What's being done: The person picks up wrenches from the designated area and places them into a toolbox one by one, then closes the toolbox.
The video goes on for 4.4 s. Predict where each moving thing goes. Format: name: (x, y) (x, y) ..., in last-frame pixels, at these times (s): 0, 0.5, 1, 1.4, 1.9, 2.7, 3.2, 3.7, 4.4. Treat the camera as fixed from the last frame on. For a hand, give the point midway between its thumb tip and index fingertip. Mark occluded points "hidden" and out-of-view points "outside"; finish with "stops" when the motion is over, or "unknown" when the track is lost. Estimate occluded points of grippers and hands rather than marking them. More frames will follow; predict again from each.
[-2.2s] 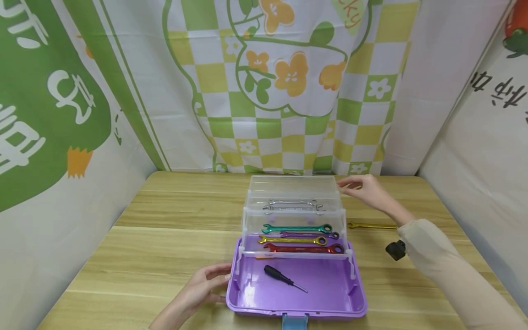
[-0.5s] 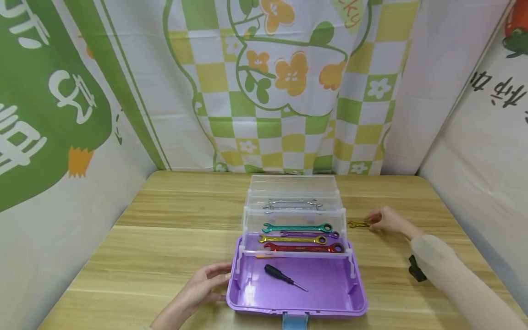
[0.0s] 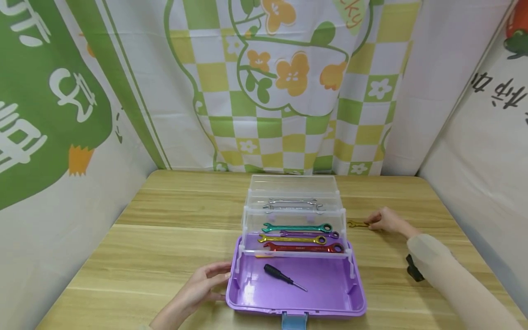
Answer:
gold combination wrench: (375, 225) (375, 225) (376, 225) (376, 219) (377, 208) (376, 188) (369, 178) (355, 173) (321, 173)
right hand: (357, 223) (357, 223) (358, 224) (360, 220) (361, 208) (359, 189) (352, 178) (337, 172) (306, 172)

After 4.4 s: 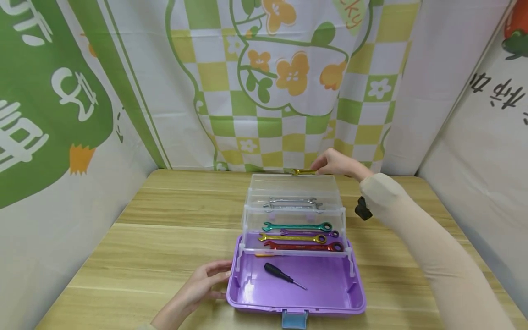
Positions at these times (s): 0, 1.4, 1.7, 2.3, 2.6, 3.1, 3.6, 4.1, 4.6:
gold combination wrench: (321, 172) (295, 189) stops
left hand: (227, 264) (227, 264) (226, 265) (226, 264) (226, 264) (226, 262) (219, 240) (220, 218) (228, 207)
right hand: (306, 172) (281, 186) (280, 186) (280, 186) (280, 185) (287, 181) (308, 177) (329, 183) (338, 194)

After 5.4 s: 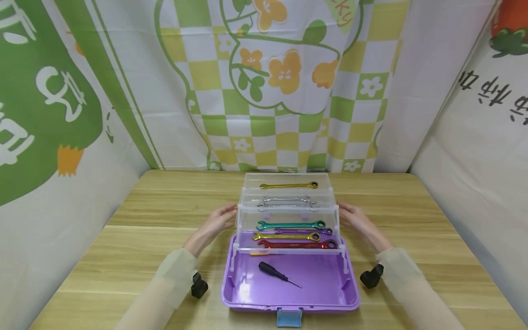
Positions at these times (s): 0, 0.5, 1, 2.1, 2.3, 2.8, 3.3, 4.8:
purple toolbox with clear lid: (290, 248) (289, 248) (289, 248) (290, 249) (290, 250) (291, 252) (291, 257) (292, 267)
left hand: (230, 208) (233, 211) (233, 211) (228, 207) (227, 207) (223, 212) (214, 208) (218, 262)
right hand: (327, 204) (325, 208) (327, 209) (329, 200) (333, 202) (341, 205) (352, 209) (352, 268)

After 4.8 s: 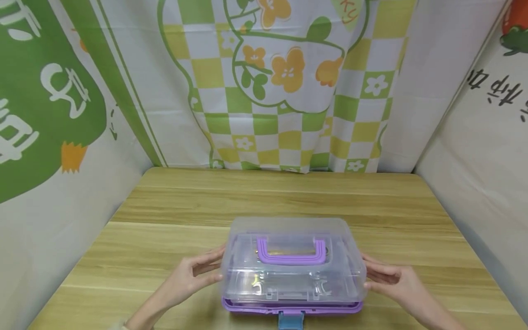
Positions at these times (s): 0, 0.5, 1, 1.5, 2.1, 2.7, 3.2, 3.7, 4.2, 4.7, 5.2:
left hand: (218, 260) (219, 272) (219, 271) (222, 264) stops
right hand: (353, 269) (351, 282) (351, 283) (351, 264) (301, 302) (280, 326) (277, 323) (281, 328) (288, 326) (282, 306) (281, 307)

